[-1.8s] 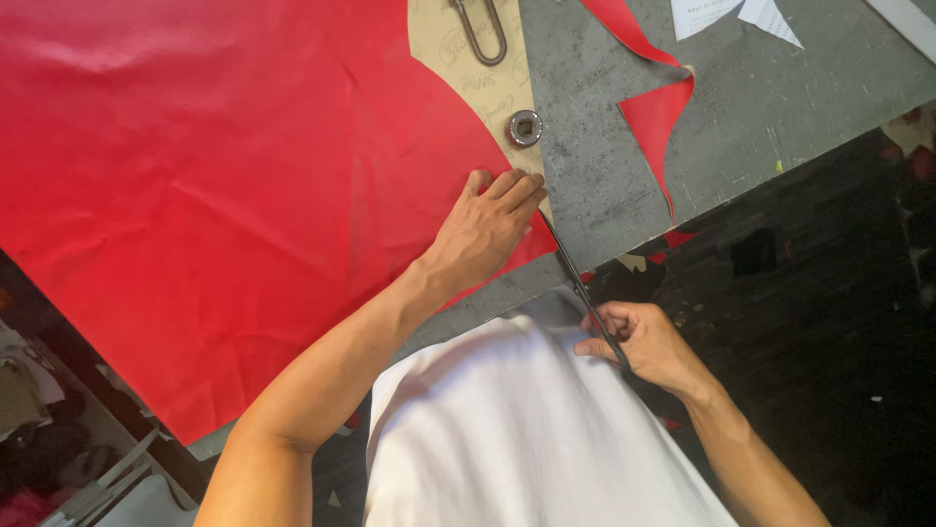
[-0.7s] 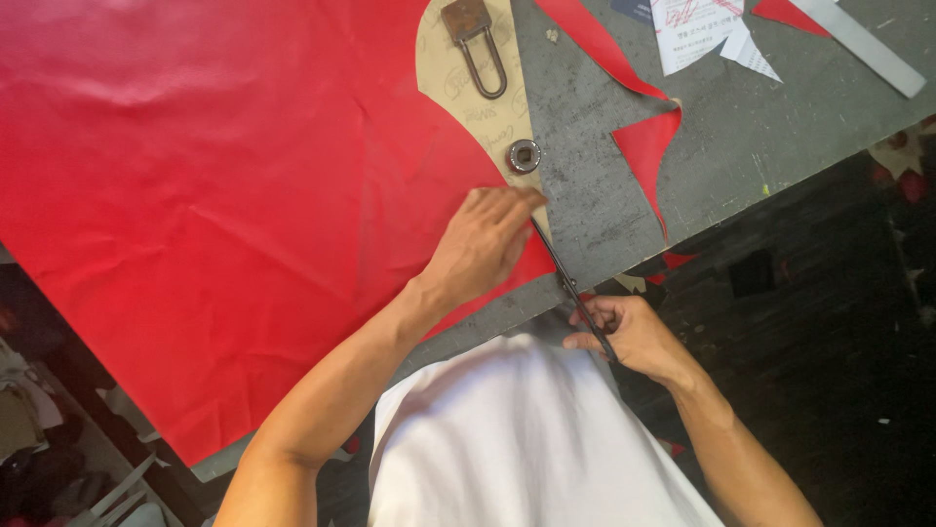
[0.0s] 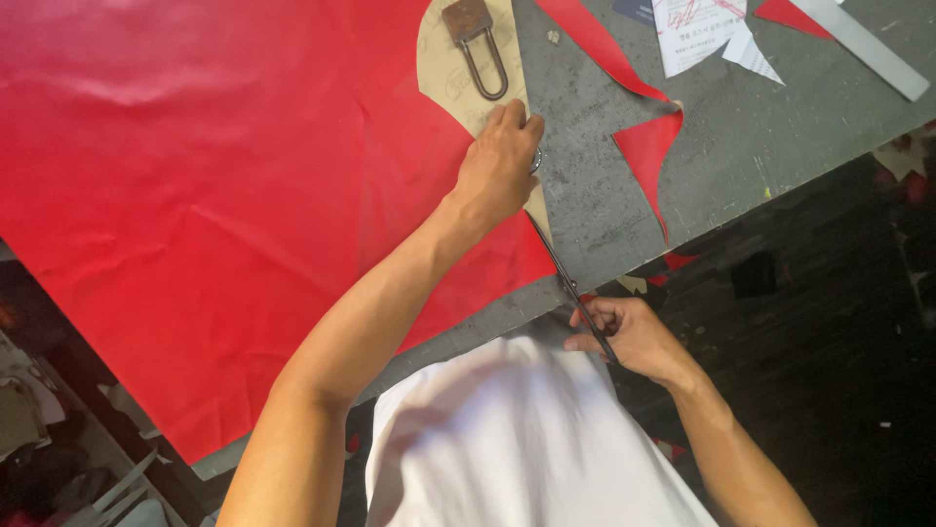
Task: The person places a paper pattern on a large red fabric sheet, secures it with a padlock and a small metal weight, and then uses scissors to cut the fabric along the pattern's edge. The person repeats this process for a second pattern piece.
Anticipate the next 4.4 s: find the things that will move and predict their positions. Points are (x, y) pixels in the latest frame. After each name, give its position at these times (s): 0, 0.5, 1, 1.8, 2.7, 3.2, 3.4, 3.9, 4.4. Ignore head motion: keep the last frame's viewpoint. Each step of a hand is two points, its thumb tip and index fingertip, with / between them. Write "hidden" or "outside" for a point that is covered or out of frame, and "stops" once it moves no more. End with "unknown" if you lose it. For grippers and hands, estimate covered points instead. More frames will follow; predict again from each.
scissors with red and black handles: (573, 291) (570, 289) (564, 272) (567, 273) (578, 262) (583, 255) (566, 251) (539, 236) (528, 231)
left hand: (527, 182)/(535, 132) (517, 166)/(531, 116) (517, 170)/(524, 106) (549, 178)/(530, 141) (559, 174)/(536, 140) (570, 182)/(544, 143) (570, 170)/(538, 131) (469, 198)/(432, 123) (477, 225)/(435, 129)
right hand: (566, 347)/(576, 331) (565, 347)/(576, 332) (559, 330)/(569, 314) (554, 312)/(566, 301) (551, 283)/(566, 276) (556, 273)/(573, 263) (552, 281)/(565, 270) (541, 292)/(552, 281) (535, 289)/(546, 281)

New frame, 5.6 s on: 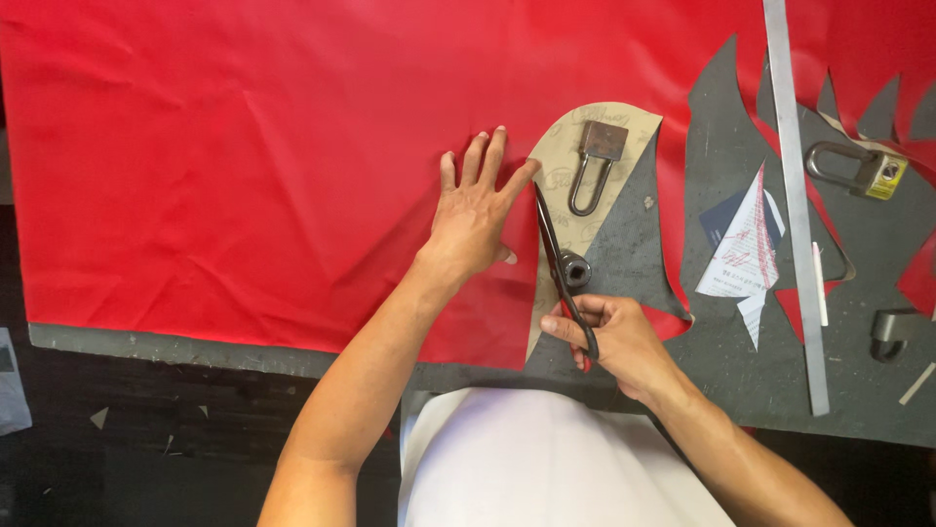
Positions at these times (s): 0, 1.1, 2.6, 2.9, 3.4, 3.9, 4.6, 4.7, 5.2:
scissors with red and black handles: (557, 266) (557, 249) (738, 128) (737, 126) (719, 111) (697, 94) (703, 64) (705, 58) (686, 57)
left hand: (506, 262)/(535, 159) (506, 266)/(514, 135) (626, 175)/(635, 92) (617, 178)/(627, 98) (616, 187)/(622, 93) (621, 171)/(625, 90) (628, 165)/(632, 73) (630, 163)/(633, 72) (636, 163)/(644, 68)
right hand: (547, 324)/(550, 324) (555, 299)/(561, 299) (783, 175)/(765, 159) (780, 172)/(762, 154) (763, 149)/(744, 131) (768, 125)/(744, 105) (785, 74)/(755, 58) (781, 68)/(755, 51) (768, 52)/(738, 39)

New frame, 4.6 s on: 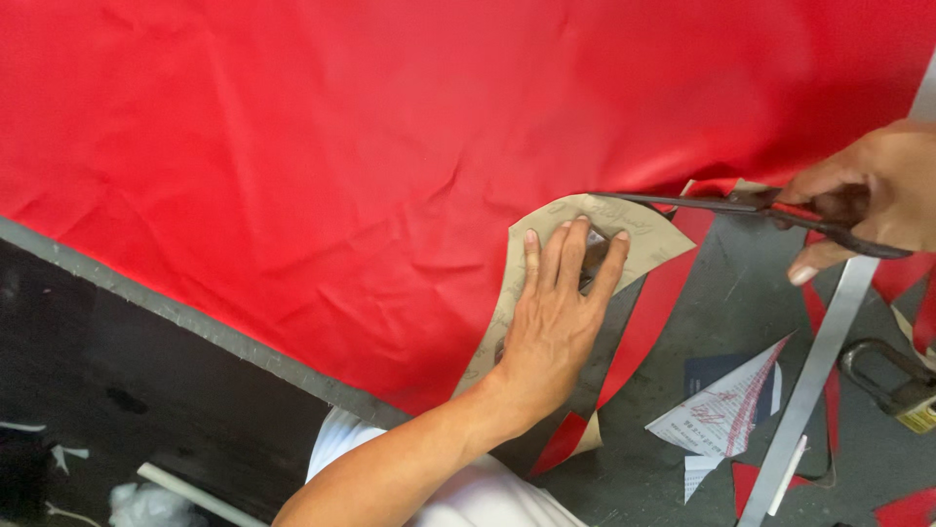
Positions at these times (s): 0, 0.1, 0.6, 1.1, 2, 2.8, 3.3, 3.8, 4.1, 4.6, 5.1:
scissors with red and black handles: (739, 206) (744, 201) (726, 187) (706, 171) (668, 160) (825, 242) (830, 284) (800, 346) (705, 399) (662, 425) (636, 410)
rusty long-shackle padlock: (591, 256) (591, 256) (591, 256) (591, 256) (591, 256) (591, 256) (591, 256) (591, 256) (591, 256) (591, 256) (593, 188)
small round metal weight: (496, 402) (496, 402) (496, 402) (496, 402) (496, 402) (496, 402) (496, 402) (496, 402) (496, 402) (541, 337) (595, 401)
long metal ruler: (856, 285) (856, 285) (856, 285) (856, 285) (856, 285) (856, 285) (856, 285) (856, 285) (856, 285) (856, 285) (827, 292)
red scrap strip with triangular end: (617, 373) (617, 373) (617, 373) (617, 373) (617, 373) (617, 373) (611, 357) (597, 424) outside hidden hidden
left hand: (572, 314)/(620, 232) (574, 314)/(622, 231) (579, 320)/(634, 235) (583, 323)/(638, 241) (589, 317)/(639, 243) (579, 347)/(636, 295) (559, 452)/(592, 423) (546, 506)/(562, 500) (535, 491)/(558, 473) (534, 353)/(561, 325) (590, 230)/(615, 164)
right hand: (805, 279)/(796, 229) (807, 270)/(801, 222) (804, 246)/(793, 199) (804, 216)/(777, 169) (770, 186)/(730, 144) (864, 320)/(863, 261) (823, 388)/(863, 306) (755, 410)/(795, 366) (645, 438)/(733, 414) (613, 448)/(676, 439) (725, 479)/(758, 479)

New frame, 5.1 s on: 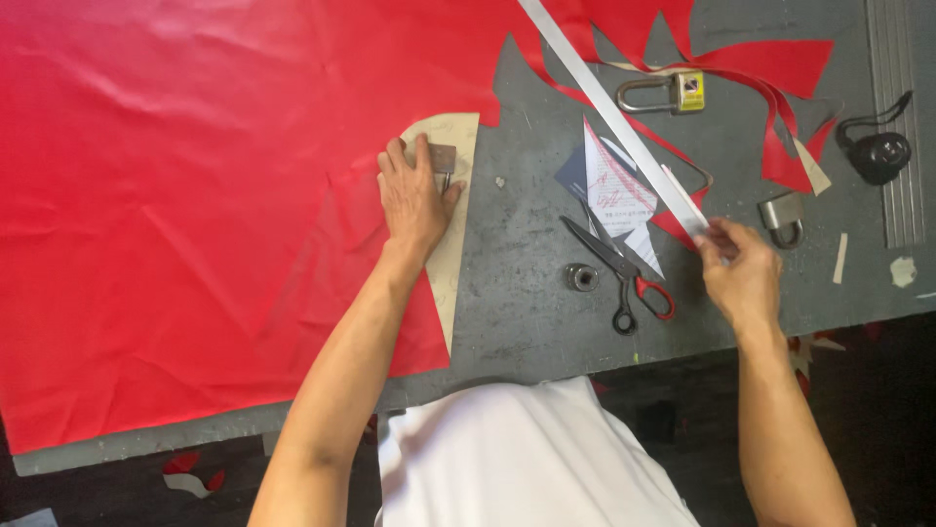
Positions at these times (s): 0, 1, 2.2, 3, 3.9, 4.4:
rusty long-shackle padlock: (439, 165) (524, 201) stops
beige curved pattern template: (448, 205) (422, 192) (353, 282) (353, 282) (365, 276) (392, 277)
white marking pencil: (690, 185) (675, 155) (435, 240) (437, 250) (564, 138) (576, 130)
long metal ruler: (614, 117) (629, 141) stops
left hand: (459, 184)/(428, 137) (440, 236)/(430, 227) (426, 286)/(399, 209) (431, 284)/(398, 205) (389, 244)/(356, 209) (368, 287)/(379, 275)
right hand: (696, 241)/(708, 220) (672, 186)/(679, 165) (426, 243)/(417, 229) (434, 254)/(423, 245) (591, 149)/(566, 115) (442, 296)/(431, 235)

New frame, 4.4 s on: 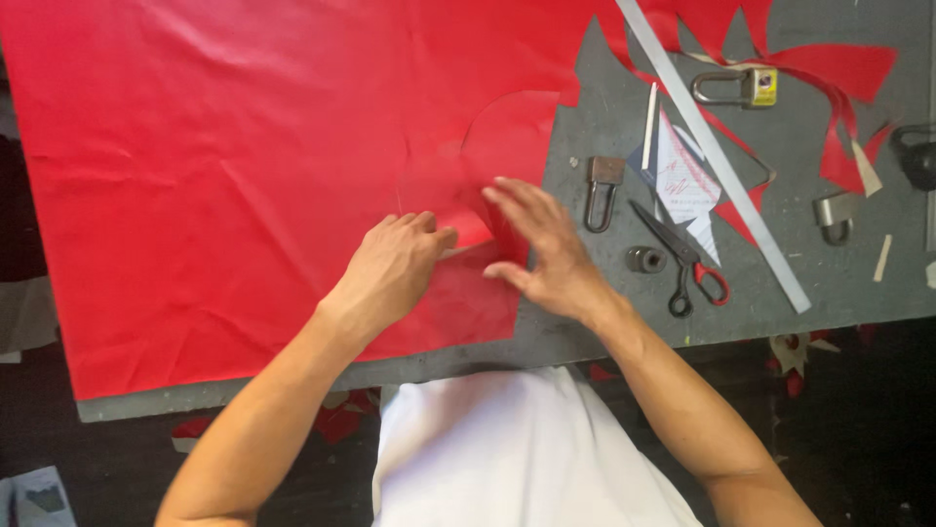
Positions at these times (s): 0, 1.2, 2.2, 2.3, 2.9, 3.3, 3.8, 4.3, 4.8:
beige curved pattern template: (456, 234) (478, 220) (468, 208) (468, 208) (468, 208) (468, 208) (468, 208) (494, 200) (489, 207)
curved red fabric piece with beige backing: (512, 158) (545, 154) (532, 130) (520, 115) (404, 218) (392, 179) (399, 172) (409, 165) (402, 151)
left hand: (426, 244)/(438, 234) (473, 287)/(472, 218) (439, 209)/(431, 177) (397, 182)/(399, 161) (399, 231)/(410, 177) (395, 198)/(394, 152) (409, 190)/(407, 144) (439, 197)/(437, 148) (459, 256)/(463, 181)
right hand: (498, 263)/(498, 200) (555, 210)/(572, 184) (538, 171)/(535, 133) (479, 188)/(462, 151) (418, 301)/(408, 270) (512, 268)/(511, 246) (545, 274)/(547, 257) (509, 277)/(539, 276) (506, 281)/(535, 274)

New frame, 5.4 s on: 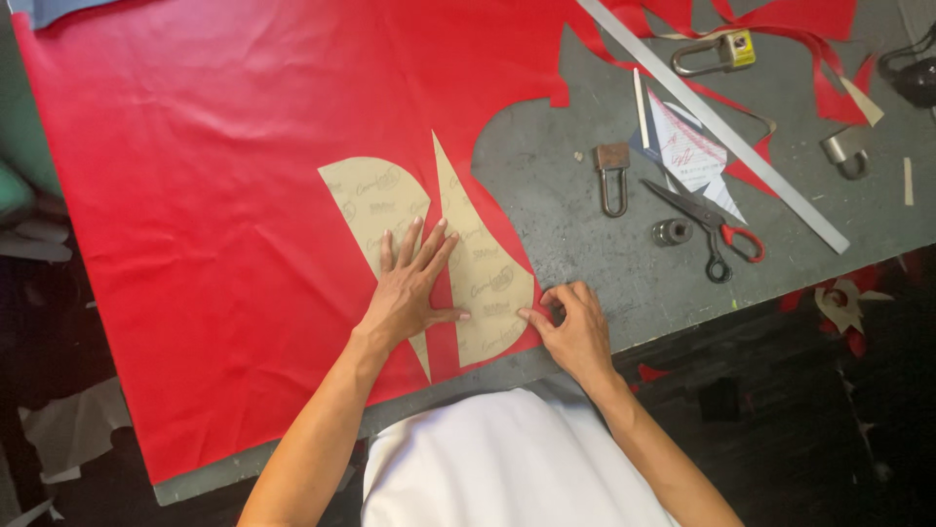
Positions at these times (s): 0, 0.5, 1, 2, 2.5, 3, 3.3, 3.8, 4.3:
rusty long-shackle padlock: (611, 176) (611, 176) (611, 176) (611, 176) (611, 176) (611, 176) (621, 170) (599, 184) (492, 264)
small round metal weight: (671, 231) (671, 231) (671, 231) (671, 231) (671, 225) (507, 308) (507, 317) stops
right hand: (523, 313)/(546, 303) (528, 309)/(545, 305) (527, 312)/(549, 304) (603, 266)/(618, 253) (661, 225)/(683, 207) (501, 320)/(504, 279) (593, 185)/(630, 156) (576, 195)/(600, 158) (476, 282)/(484, 236)

